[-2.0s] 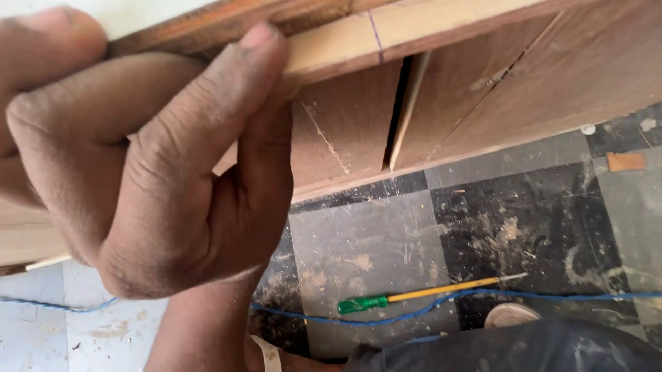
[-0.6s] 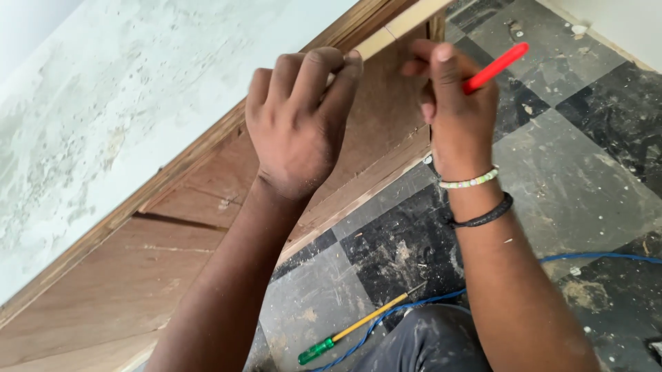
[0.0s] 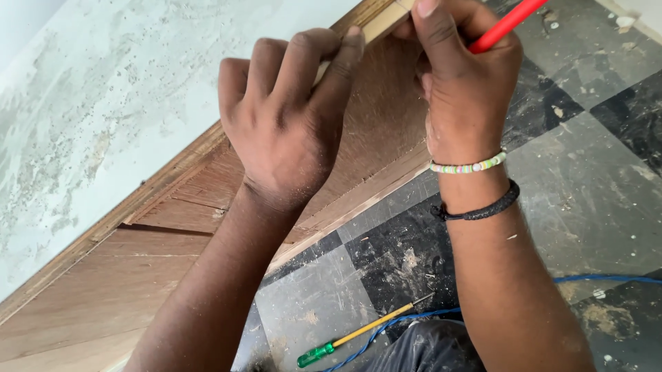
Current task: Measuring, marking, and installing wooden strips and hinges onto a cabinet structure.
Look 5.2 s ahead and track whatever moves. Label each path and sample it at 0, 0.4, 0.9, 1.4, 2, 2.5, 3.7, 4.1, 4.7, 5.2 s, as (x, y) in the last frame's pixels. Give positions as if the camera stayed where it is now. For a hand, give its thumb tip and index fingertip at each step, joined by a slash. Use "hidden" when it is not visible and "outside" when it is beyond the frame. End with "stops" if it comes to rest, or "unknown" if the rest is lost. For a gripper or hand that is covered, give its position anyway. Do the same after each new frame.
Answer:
thin pale wooden strip: (379, 23) (393, 23) (394, 20) (376, 39) (394, 26) (393, 29) (382, 31) hidden hidden hidden
red pen: (491, 37) (509, 44) (493, 60) (531, 89) (543, 94) (531, 84) (492, 82) (492, 95) (450, 121) (416, 119)
left hand: (330, 60)/(348, 23) (333, 58)/(352, 30) (336, 57)/(358, 27) (334, 54)/(352, 40) (356, 49)/(370, 38) (351, 59)/(370, 41) (341, 59)/(359, 42) (327, 73)/(342, 63) unknown
right hand: (431, 0)/(419, 28) (441, 18)/(431, 24) (428, 37)/(424, 17) (528, 42)/(484, 47) (531, 42)/(512, 57) (516, 58)/(493, 46) (473, 75)/(467, 40) (470, 63)/(458, 62) (447, 91)/(446, 94) (433, 113)/(422, 83)

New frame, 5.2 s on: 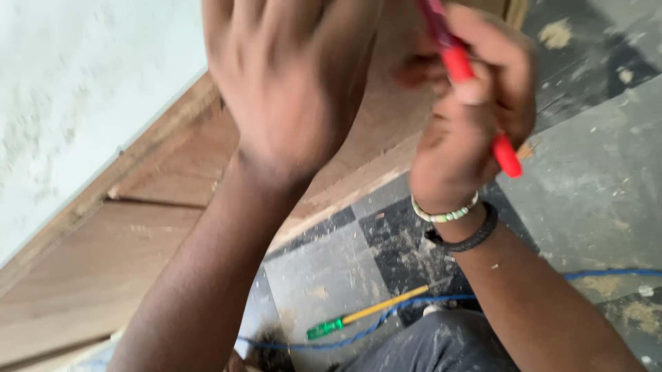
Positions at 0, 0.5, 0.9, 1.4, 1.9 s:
thin pale wooden strip: hidden (365, 269) (345, 285) (333, 292) (316, 306)
red pen: (468, 83) (637, 29) (617, 36) (388, 154) (333, 252)
left hand: (367, 21)/(369, 0) (351, 275)/(352, 270) (331, 301)/(335, 290) (319, 310)/(320, 299) (307, 323)/(307, 312)
right hand: (496, 73)/(481, 29) outside (655, 16)/outside (373, 142)/(364, 129) (310, 263)/(313, 250)

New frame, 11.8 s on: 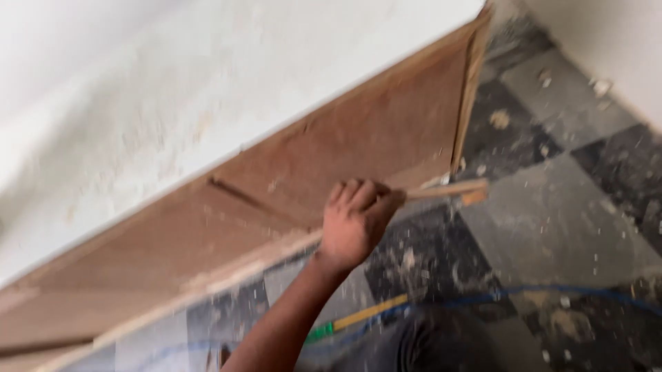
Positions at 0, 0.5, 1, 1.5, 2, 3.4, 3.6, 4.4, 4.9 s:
thin pale wooden strip: (419, 193) (335, 317) (324, 315) stops
red pen: hidden (486, 253) (307, 250) (302, 245) (310, 281) (365, 238) (360, 261) (363, 241) (481, 292)
plywood cabinet door with pale scratch: (165, 253) (165, 253) (165, 253) (165, 253) (176, 273) (148, 327) (162, 300) (137, 258) (162, 252)
left hand: (385, 203)/(391, 195) (337, 324)/(330, 311) (315, 286)/(310, 276) (275, 288)/(276, 280) (265, 261)/(178, 273) (254, 317)/(184, 334) (248, 259)/(181, 278) (288, 229)/(268, 206) (312, 212)/(251, 208)

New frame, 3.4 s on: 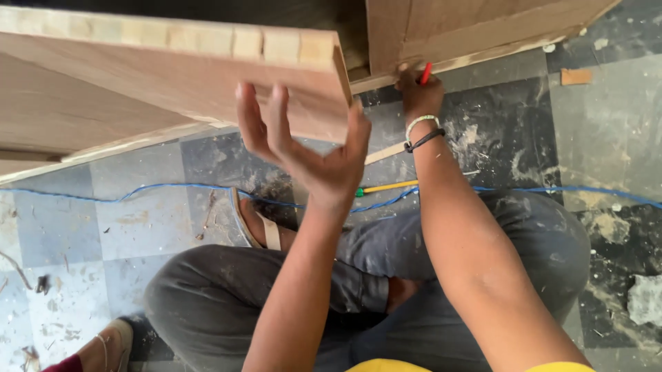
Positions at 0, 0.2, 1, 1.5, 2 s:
red pen: (425, 74) (411, 101) (430, 73) (524, 158) hidden
plywood cabinet door with pale scratch: (202, 83) (212, 55) outside outside outside
plywood cabinet door with joined edge strip: (476, 21) (476, 21) (476, 21) (476, 21) outside
left hand: (356, 103)/(276, 94) (355, 16)/(266, 6) (386, 5)/outside outside (451, 126)/(435, 102)
right hand: (403, 71)/(403, 81) (390, 108)/(402, 107) (411, 93)/(424, 93) (525, 162)/(526, 154) (531, 162)/outside

